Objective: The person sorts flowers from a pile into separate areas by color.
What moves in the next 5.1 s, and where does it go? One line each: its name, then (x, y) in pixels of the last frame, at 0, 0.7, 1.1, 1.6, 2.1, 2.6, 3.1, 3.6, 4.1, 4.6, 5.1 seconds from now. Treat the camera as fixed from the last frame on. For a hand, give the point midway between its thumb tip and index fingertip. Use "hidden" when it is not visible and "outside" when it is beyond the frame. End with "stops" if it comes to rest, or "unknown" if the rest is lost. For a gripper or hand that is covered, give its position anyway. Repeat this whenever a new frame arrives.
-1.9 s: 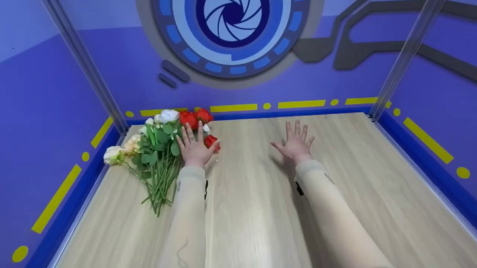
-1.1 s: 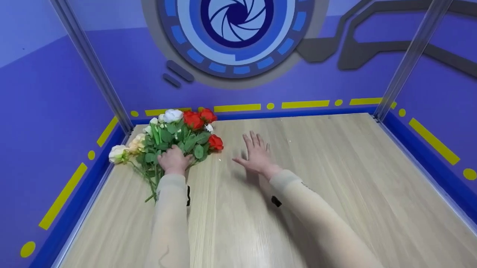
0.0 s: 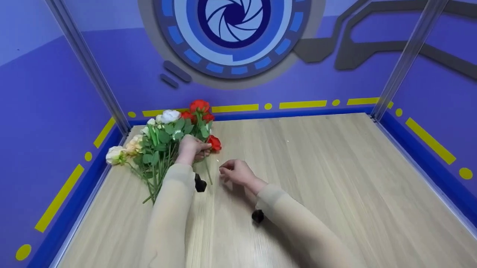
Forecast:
red rose: (202, 132) (230, 129) (238, 131) (258, 131) (302, 131) (343, 132) (357, 137) stops
red rose: (183, 137) (183, 137) (183, 137) (183, 137) (183, 137) (183, 137) (186, 142) (186, 142) (186, 141) (196, 135) (223, 138)
left hand: (213, 150) (239, 147) (246, 149) (221, 153) (186, 156) (188, 156) (191, 152) (192, 152) (194, 150) (202, 145) (231, 149)
right hand: (223, 171) (236, 167) (243, 169) (265, 166) (307, 163) (348, 163) (365, 168) (374, 166) (375, 169) (343, 151) (281, 163)

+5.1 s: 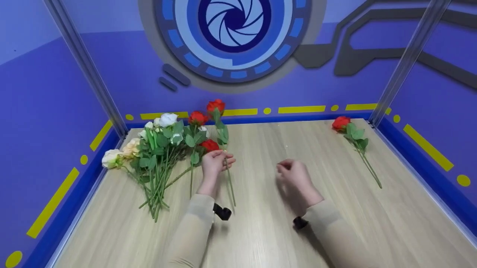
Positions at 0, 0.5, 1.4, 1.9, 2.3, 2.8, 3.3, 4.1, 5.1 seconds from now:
red rose: (223, 143) (238, 148) (273, 131) (314, 125) (348, 126) (366, 133) (367, 143) stops
red rose: (193, 153) (193, 153) (193, 153) (196, 148) (201, 149) (209, 144) (214, 141) (221, 137) (246, 135)
left hand: (229, 154) (245, 161) (206, 158) (197, 173) (201, 173) (210, 168) (216, 165) (227, 164) (252, 166)
right hand: (280, 168) (249, 189) (284, 168) (320, 160) (351, 159) (375, 162) (380, 173) (338, 153) (252, 190)

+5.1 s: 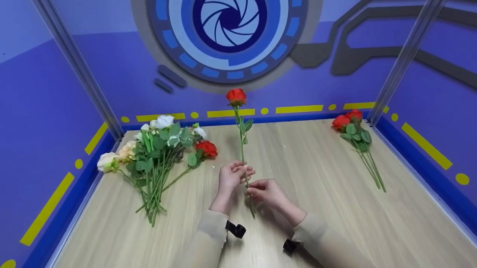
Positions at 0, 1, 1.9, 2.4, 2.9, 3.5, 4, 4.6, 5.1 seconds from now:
red rose: (241, 141) (255, 134) (293, 120) (332, 121) (360, 134) (361, 144) stops
red rose: (186, 170) (186, 170) (193, 172) (193, 165) (194, 157) (199, 144) (208, 145) (225, 151) (234, 153)
left hand: (250, 168) (193, 167) (186, 181) (190, 174) (191, 164) (200, 153) (215, 154) (233, 159) (240, 162)
right hand: (250, 192) (267, 179) (300, 163) (339, 160) (374, 171) (382, 179) (384, 176) (315, 157) (256, 187)

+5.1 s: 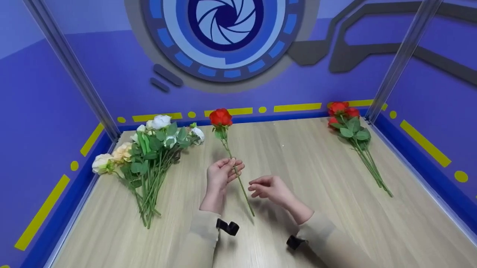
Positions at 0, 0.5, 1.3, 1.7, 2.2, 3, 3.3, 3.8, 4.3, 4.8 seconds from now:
red rose: (230, 155) (233, 155) (261, 134) (298, 121) (347, 124) (368, 148) stops
large white rose: (158, 152) (158, 152) (158, 152) (158, 152) (158, 152) (164, 155) (171, 150) (176, 137) (180, 134) (199, 136)
left hand: (238, 162) (241, 162) (193, 160) (166, 170) (163, 177) (165, 183) (168, 176) (174, 166) (185, 159) (209, 155)
right hand: (254, 187) (251, 195) (275, 173) (306, 158) (347, 155) (384, 175) (384, 180) (385, 179) (379, 160) (341, 151)

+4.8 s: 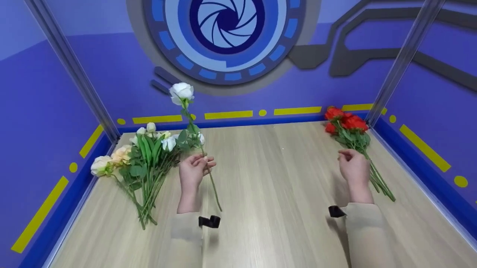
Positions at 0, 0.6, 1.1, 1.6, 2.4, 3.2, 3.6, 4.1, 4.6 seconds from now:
large white rose: (199, 139) (227, 145) (240, 150) (257, 146) (310, 142) (319, 152) stops
white rosebud with dark leaves: (161, 165) (161, 165) (161, 165) (161, 165) (161, 165) (164, 164) (167, 165) (175, 161) (185, 152)
left hand: (210, 158) (236, 162) (249, 167) (232, 163) (163, 177) (162, 183) (172, 184) (180, 178) (191, 169)
right hand: (341, 155) (268, 180) (251, 195) (266, 187) (317, 178) (333, 184) (333, 183) (333, 183) (329, 173)

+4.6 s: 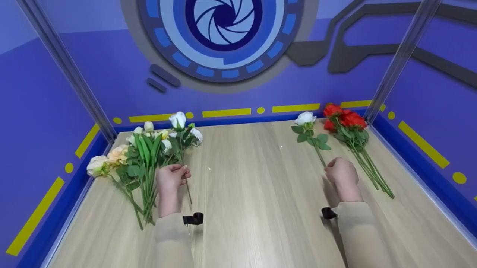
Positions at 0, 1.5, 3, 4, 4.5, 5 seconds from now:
white rosebud with dark leaves: (182, 152) (240, 150) (324, 141) (326, 156) stops
white flower spray with green bud: (173, 156) (173, 156) (173, 156) (181, 157) (181, 155) (181, 137)
left hand: (189, 168) (251, 171) (164, 179) (186, 181) (183, 178) (187, 168)
right hand: (328, 171) (254, 191) (332, 172) (336, 178) stops

